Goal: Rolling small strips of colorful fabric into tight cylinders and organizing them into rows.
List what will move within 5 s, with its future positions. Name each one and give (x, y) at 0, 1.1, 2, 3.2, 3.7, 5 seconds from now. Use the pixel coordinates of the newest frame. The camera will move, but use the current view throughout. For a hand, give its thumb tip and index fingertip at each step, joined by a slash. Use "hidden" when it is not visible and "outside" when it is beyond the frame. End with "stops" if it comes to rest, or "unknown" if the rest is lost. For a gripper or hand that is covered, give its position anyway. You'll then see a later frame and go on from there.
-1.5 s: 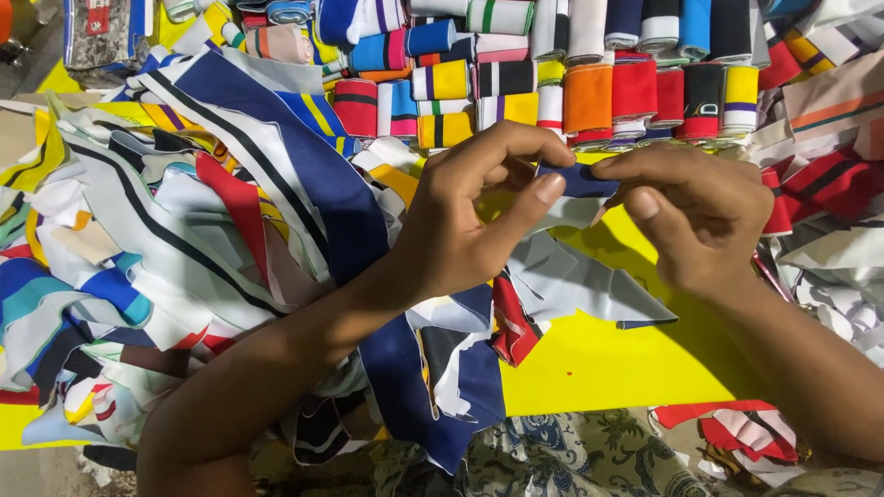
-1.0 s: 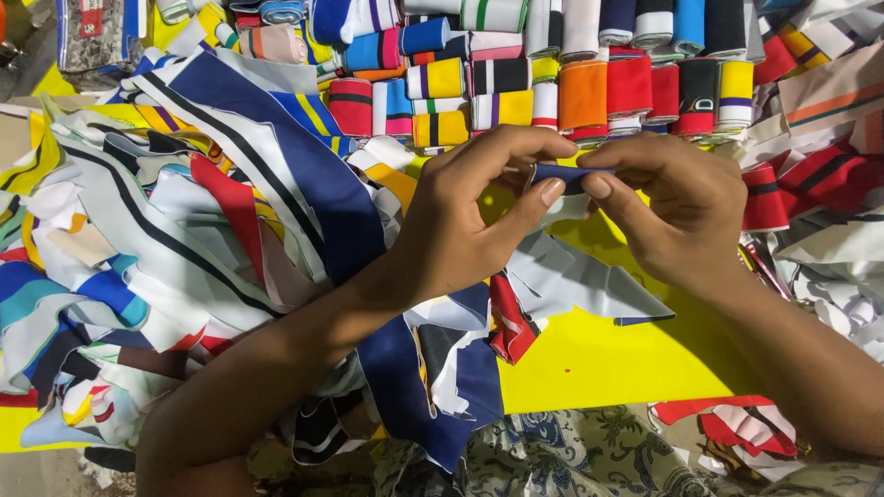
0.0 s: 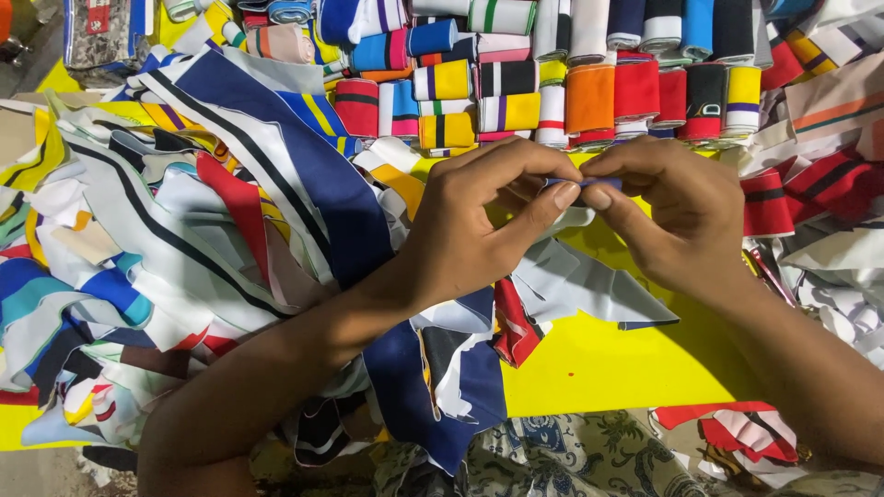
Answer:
left hand: (568, 198)/(572, 184) (559, 197)/(562, 174) (529, 191)/(560, 182) (562, 200)/(564, 175) (564, 195)/(570, 171) (566, 204)/(574, 158)
right hand: (591, 198)/(599, 171) (589, 195)/(598, 175) (608, 205)/(605, 186) (589, 200)/(600, 173) (601, 199)/(607, 174) (598, 197)/(605, 177)

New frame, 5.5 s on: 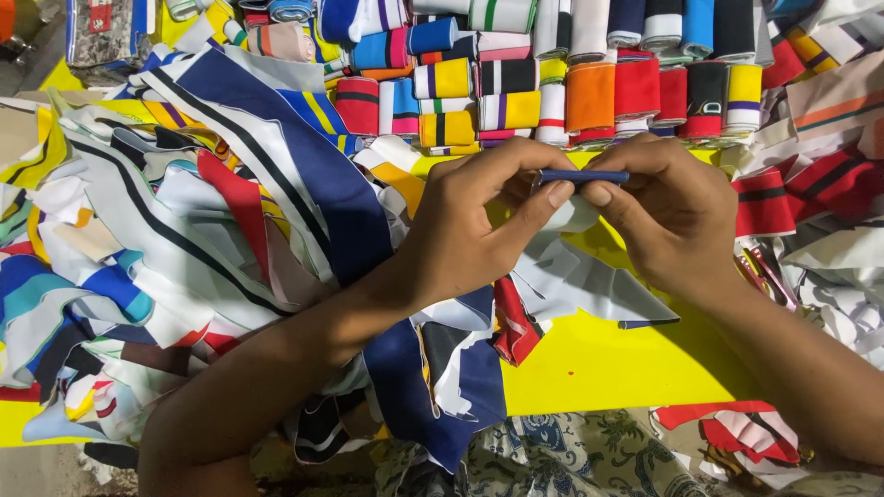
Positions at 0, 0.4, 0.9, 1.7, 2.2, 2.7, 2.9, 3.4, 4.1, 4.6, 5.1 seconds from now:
navy blue fabric strip with pale underside: (583, 177) (588, 180) (576, 173) (573, 178) (577, 181) (578, 177) (575, 176) (574, 192) (573, 181) (580, 175) (580, 177)
left hand: (564, 197)/(567, 172) (567, 195)/(569, 174) (566, 197)/(567, 166) (561, 199)/(570, 156) (568, 193)/(564, 176) (562, 196)/(562, 173) (557, 190)/(560, 165) (534, 201)/(554, 176) (557, 197)/(560, 155) (564, 199)/(561, 173) (556, 195)/(558, 174)
right hand: (589, 194)/(600, 175) (599, 195)/(611, 175) (604, 184)/(607, 163) (591, 198)/(593, 172) (588, 186)/(592, 174) (588, 189)/(596, 168) (583, 200)/(592, 172) (609, 202)/(598, 185) (583, 195)/(584, 172) stops

